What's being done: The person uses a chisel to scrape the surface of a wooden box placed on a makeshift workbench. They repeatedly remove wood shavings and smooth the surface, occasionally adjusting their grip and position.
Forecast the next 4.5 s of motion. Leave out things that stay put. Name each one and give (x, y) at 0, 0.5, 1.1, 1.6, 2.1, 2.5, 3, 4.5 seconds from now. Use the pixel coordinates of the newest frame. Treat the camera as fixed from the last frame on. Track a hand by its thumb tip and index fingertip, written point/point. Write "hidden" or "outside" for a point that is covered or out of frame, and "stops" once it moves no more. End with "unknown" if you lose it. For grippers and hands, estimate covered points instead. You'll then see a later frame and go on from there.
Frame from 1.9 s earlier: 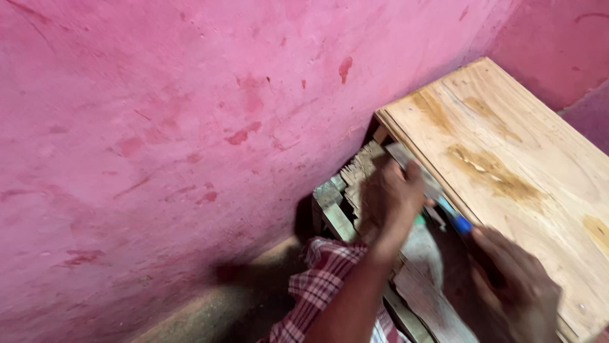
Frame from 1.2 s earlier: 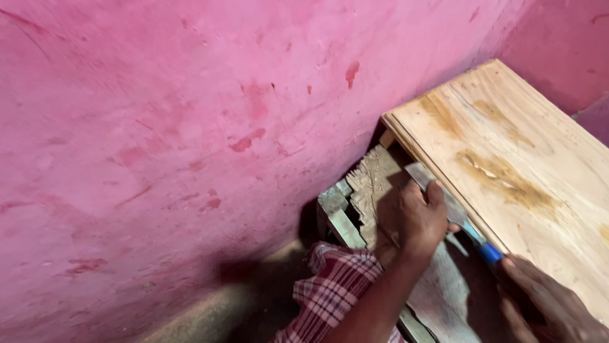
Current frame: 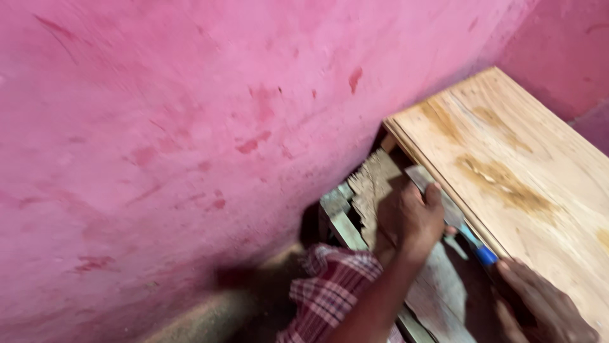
wide chisel with blue collar and wooden handle: (475, 243) (471, 226) (465, 225) (470, 232) (472, 240) (466, 232) (464, 217) (492, 234)
left hand: (436, 172)/(432, 175) (432, 172)/(430, 183) (423, 165)/(421, 178) (433, 167)/(426, 183) (432, 168)/(428, 181) (428, 160)/(421, 173) (424, 161)/(419, 178) (491, 218)/(435, 181)
right hand: (493, 287)/(499, 256) (493, 282)/(500, 249) (487, 275)/(489, 240) (492, 288)/(499, 251) (492, 286)/(496, 250) (486, 284)/(495, 246) (484, 267)/(492, 235) (507, 284)/(515, 249)

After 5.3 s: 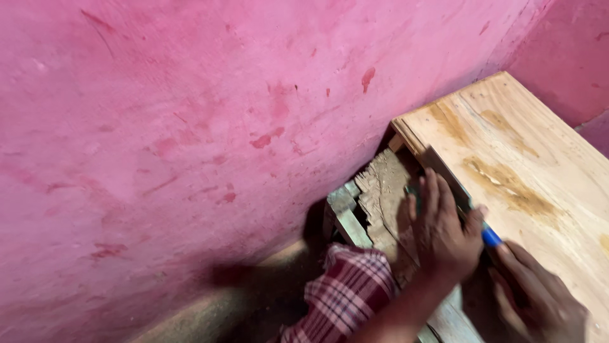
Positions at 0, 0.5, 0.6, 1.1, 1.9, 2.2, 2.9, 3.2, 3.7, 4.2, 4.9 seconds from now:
wide chisel with blue collar and wooden handle: (483, 227) (483, 236) (481, 226) (478, 226) (476, 217) (475, 214) (466, 201) (466, 202) (468, 208) (471, 208) (472, 231)
left hand: (487, 211)/(438, 180) (484, 210)/(435, 178) (481, 208)/(432, 178) (479, 209)/(433, 179) (480, 200)/(434, 172) (476, 189)/(428, 163) (464, 183)/(420, 159) (467, 182)/(422, 159) (469, 189)/(424, 161) (467, 183)/(407, 162) (423, 172)/(418, 184)
right hand: (497, 281)/(506, 249) (494, 277)/(502, 247) (494, 271)/(502, 244) (492, 277)/(497, 247) (491, 267)/(498, 237) (488, 267)/(494, 234) (479, 249)/(483, 218) (480, 250)/(485, 219) (480, 253)/(488, 222) (490, 251)/(500, 224) (495, 282)/(499, 250)

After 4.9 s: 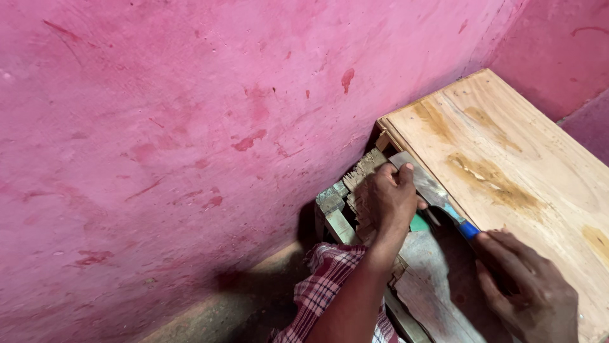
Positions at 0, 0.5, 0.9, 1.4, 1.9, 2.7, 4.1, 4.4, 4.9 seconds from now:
wide chisel with blue collar and wooden handle: (457, 218) (453, 217) (450, 217) (446, 213) (442, 202) (446, 207) (434, 193) (438, 194) (469, 194)
left hand: (409, 162)/(406, 174) (420, 171)/(418, 196) (417, 168)/(418, 189) (412, 157)/(411, 180) (408, 157)/(410, 176) (415, 159)/(416, 186) (400, 145)/(405, 161) (405, 146)/(406, 172) (441, 158)/(419, 172)
right hand: (479, 268)/(482, 236) (478, 269)/(480, 238) (473, 267)/(475, 236) (462, 256)/(468, 227) (462, 253)/(467, 224) (467, 258)/(475, 231) (451, 232)/(459, 207) (454, 235)/(465, 209) (488, 247)/(498, 214)

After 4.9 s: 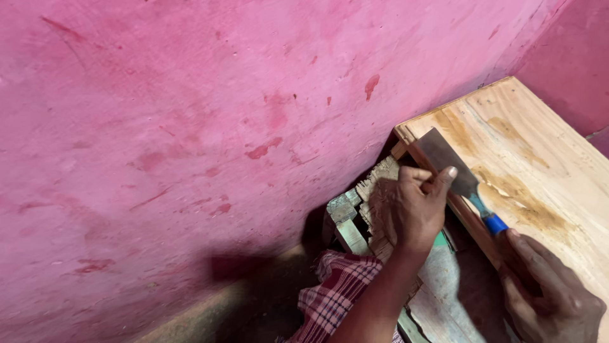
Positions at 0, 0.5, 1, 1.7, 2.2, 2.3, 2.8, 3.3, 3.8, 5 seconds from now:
wide chisel with blue collar and wooden handle: (484, 212) (475, 210) (473, 212) (465, 204) (465, 204) (471, 214) (471, 209) (470, 211) (468, 206) (466, 213)
left hand: (456, 172)/(431, 184) (474, 187)/(422, 157) (470, 186)/(426, 157) (462, 177)/(421, 155) (465, 178)/(426, 159) (469, 181)/(429, 160) (465, 180)/(430, 159) stops
right hand: (503, 268)/(516, 235) (489, 254)/(499, 228) (487, 255)/(501, 229) (480, 251)/(489, 221) (482, 253)/(488, 223) (482, 256)/(492, 228) (487, 257)/(496, 229) (485, 263)/(494, 234) (480, 253)/(491, 225) (477, 252)/(490, 227)

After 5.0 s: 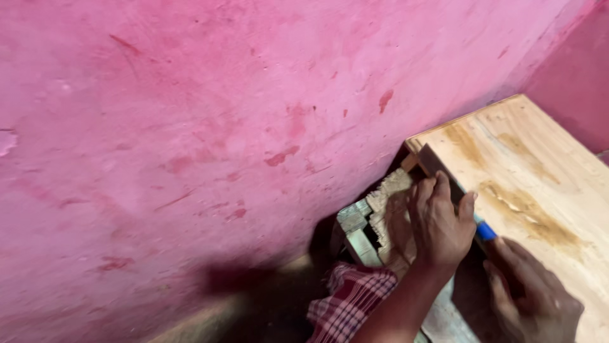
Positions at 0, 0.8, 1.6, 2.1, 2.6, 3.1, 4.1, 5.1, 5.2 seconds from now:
wide chisel with blue collar and wooden handle: (479, 222) (477, 238) (473, 237) (474, 242) (473, 232) (473, 234) (466, 230) stops
left hand: (476, 192)/(442, 169) (433, 180)/(422, 187) (436, 181)/(433, 202) (434, 182)/(431, 203) (430, 170)/(430, 191) (435, 173)/(433, 196) (428, 171)/(428, 182) stops
right hand: (489, 262)/(503, 236) (501, 297)/(506, 263) (491, 291)/(500, 263) (491, 293)/(498, 262) (490, 283)/(498, 254) (494, 288)/(502, 258) (482, 281)/(489, 253) (484, 275)/(493, 244) (484, 276)/(495, 246)

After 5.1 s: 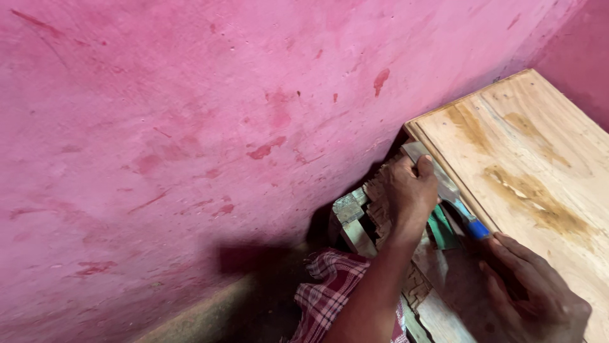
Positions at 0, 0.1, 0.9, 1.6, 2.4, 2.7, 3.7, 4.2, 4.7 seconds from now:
wide chisel with blue collar and wooden handle: (468, 217) (468, 221) (466, 215) (473, 218) (463, 212) (490, 215) (487, 216) (477, 215) (490, 215)
left hand: (426, 158)/(426, 176) (424, 160)/(423, 178) (419, 155)/(416, 171) (424, 155)/(420, 176) (419, 152)/(412, 174) (447, 152)/(442, 183) (483, 192)/(428, 161) (478, 182)/(430, 167) (490, 185)/(431, 167)
right hand: (486, 271)/(496, 240) (487, 272)/(498, 242) (522, 280)/(529, 262) (588, 304)/(559, 253) (489, 271)/(509, 230) (513, 277)/(524, 233) (512, 277)/(508, 234) (483, 276)/(492, 228) (515, 267)/(518, 229)

